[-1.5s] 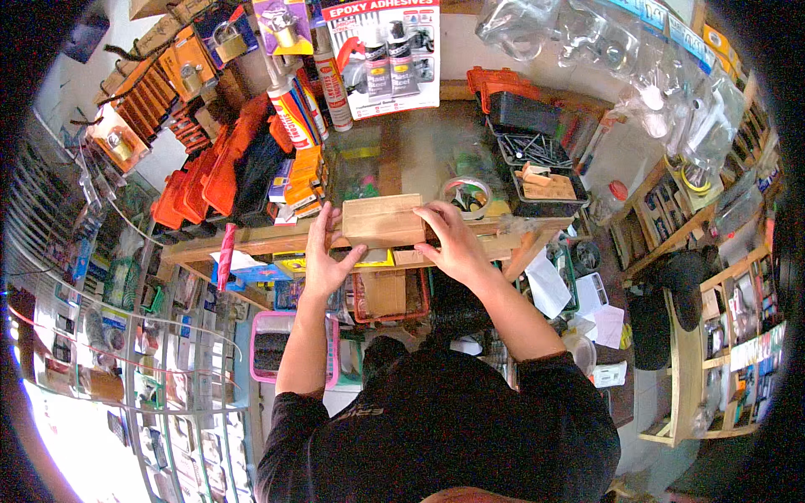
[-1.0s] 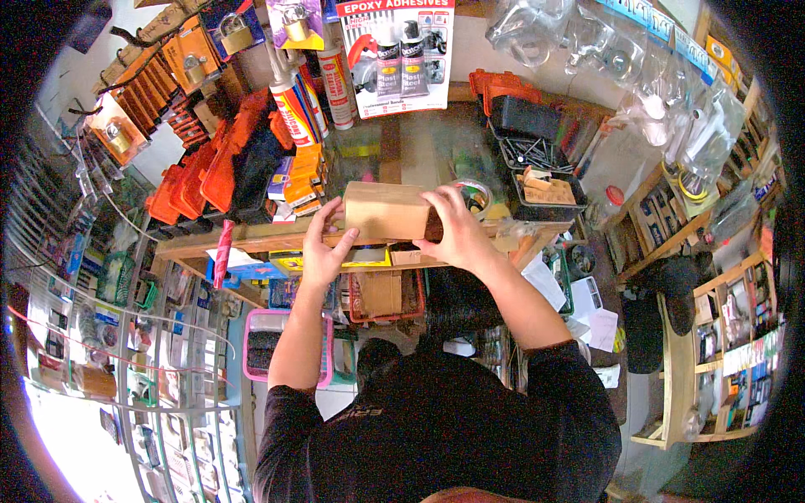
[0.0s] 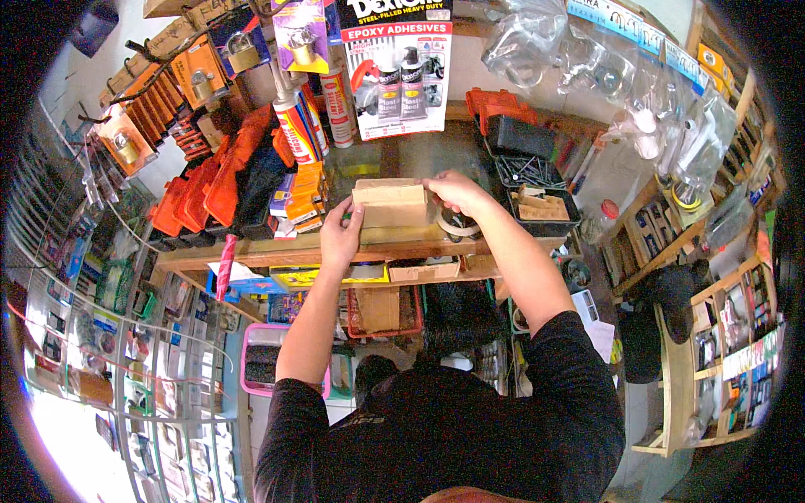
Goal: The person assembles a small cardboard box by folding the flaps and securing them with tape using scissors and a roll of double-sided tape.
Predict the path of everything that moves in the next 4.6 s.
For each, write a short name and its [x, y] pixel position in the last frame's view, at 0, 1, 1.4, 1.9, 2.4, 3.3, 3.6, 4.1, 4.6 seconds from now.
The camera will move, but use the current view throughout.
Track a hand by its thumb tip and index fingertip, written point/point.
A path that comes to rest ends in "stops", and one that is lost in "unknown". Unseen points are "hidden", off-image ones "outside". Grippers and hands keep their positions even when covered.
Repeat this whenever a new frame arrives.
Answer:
left hand: [360, 206]/[350, 196] [356, 320]/[343, 304] [367, 401]/[358, 392] [373, 394]/[364, 392] [372, 401]/[370, 404] [317, 385]/[314, 380] [333, 383]/[329, 378] stops
right hand: [418, 183]/[432, 196] [458, 213]/[457, 214] [423, 353]/[425, 352] [381, 352]/[381, 350] [318, 364]/[321, 361] [303, 315]/[295, 310] [314, 309]/[308, 303] [307, 318]/[301, 308] [304, 311]/[304, 305]

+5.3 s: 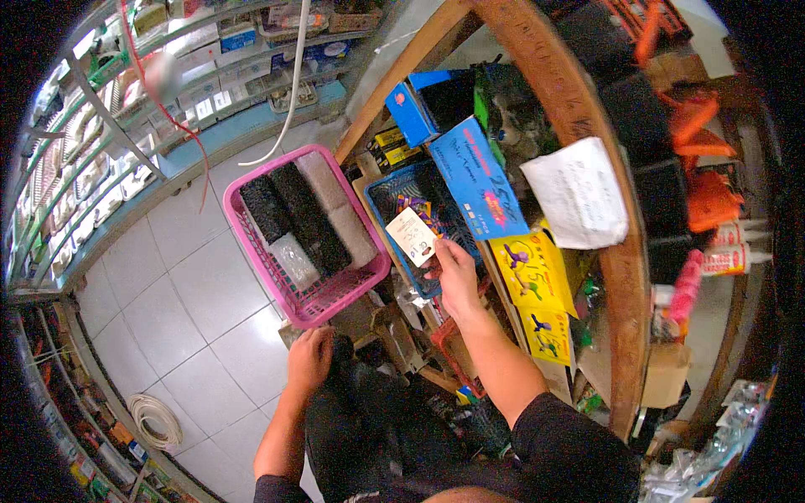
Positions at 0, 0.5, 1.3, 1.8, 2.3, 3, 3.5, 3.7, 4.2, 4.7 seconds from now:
small padlock in blister card: [413, 236] [440, 349] [562, 480] [580, 462] [580, 443] [589, 456] [582, 457] [588, 451] [650, 405] [650, 395]
left hand: [330, 339]/[332, 330] [352, 363]/[354, 351] [562, 468]/[555, 438] [570, 469]/[576, 448] [579, 453]/[584, 436] [661, 391]/[677, 375] [646, 366]/[651, 359] [631, 352]/[633, 343] [621, 389]/[624, 379] [597, 393]/[600, 383]
right hand: [438, 242]/[427, 244] [484, 351]/[466, 348] [597, 469]/[597, 468] [587, 476]/[597, 455] [567, 461]/[572, 449] [582, 465]/[585, 461] [579, 463]/[578, 461] [584, 458]/[583, 454] [646, 414]/[648, 411] [651, 399]/[652, 398]

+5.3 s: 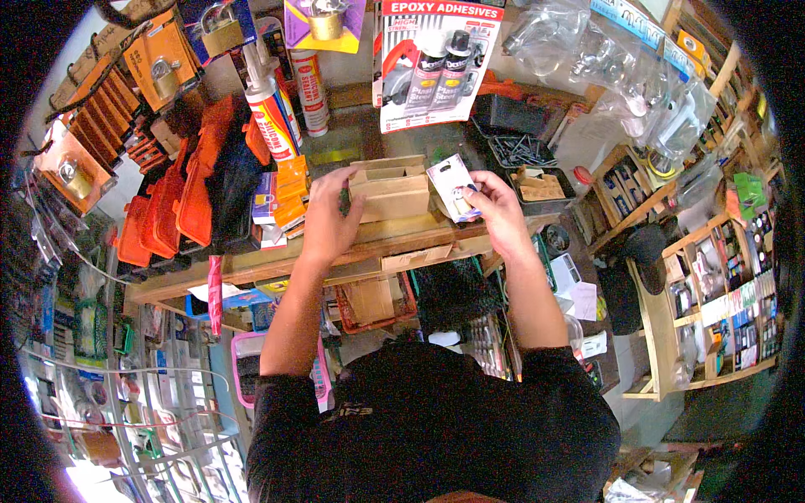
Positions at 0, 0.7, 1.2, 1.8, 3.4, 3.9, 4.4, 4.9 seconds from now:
small brown cardboard box: [389, 189] [391, 201] [392, 209] [395, 201] [387, 197] [389, 186] stops
small padlock in blister card: [454, 187] [428, 237] [437, 235] [438, 199] [383, 199] [392, 188] hidden hidden
left hand: [360, 197]/[353, 172] [378, 219]/[380, 202] [378, 212]/[365, 182] [381, 227]/[368, 177] [373, 222]/[367, 181] [372, 204]/[365, 171] [370, 185]/[364, 169] [377, 204]/[371, 176]
right hand: [464, 192]/[462, 184] [433, 223]/[431, 218] [441, 240]/[436, 234] [454, 190]/[451, 187] [404, 207]/[405, 193] [419, 197]/[426, 173] [423, 186]/[432, 164] [427, 205]/[429, 180]

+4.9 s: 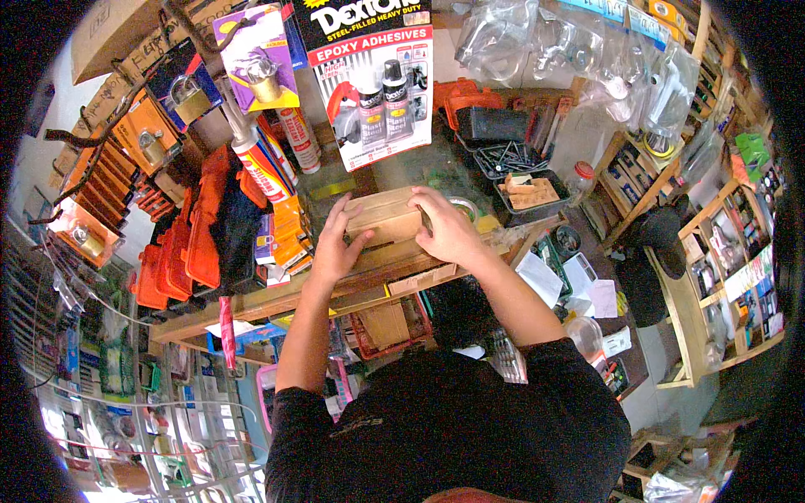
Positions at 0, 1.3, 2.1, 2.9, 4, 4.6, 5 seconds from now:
left hand: [371, 234]/[360, 207] [327, 200]/[350, 203] [338, 223]/[333, 222] [336, 225]/[335, 227] [337, 227]/[337, 227] [335, 223]/[336, 223] [333, 218]/[339, 212]
right hand: [418, 228]/[416, 204] [417, 227]/[405, 186] [404, 204]/[405, 208] [426, 210]/[406, 210] [417, 215]/[421, 208] [417, 201]/[422, 204] [426, 196]/[429, 199]

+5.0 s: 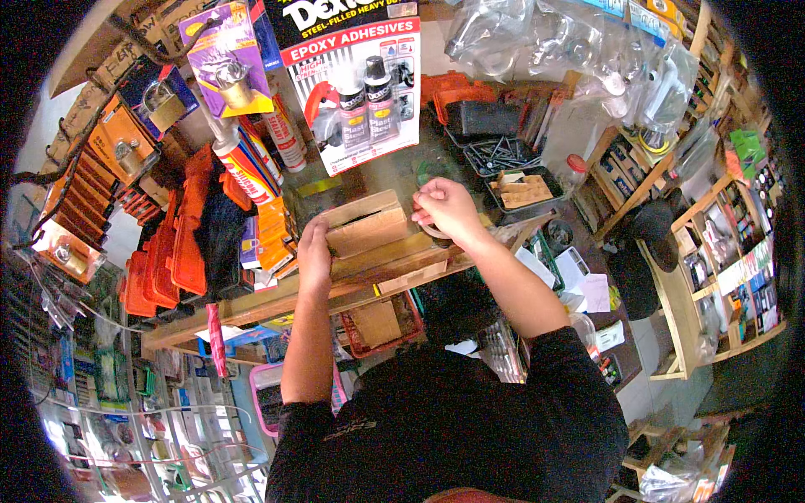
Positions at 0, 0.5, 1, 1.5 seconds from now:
small brown cardboard box: [365, 224] [359, 223] [346, 221] [357, 223]
left hand: [321, 219]/[328, 212] [317, 224]/[323, 220] [308, 214]/[319, 209] [330, 247]/[313, 238]
right hand: [416, 195]/[419, 198] [446, 230]/[451, 225] [401, 255]/[399, 234] [415, 258]/[415, 240]

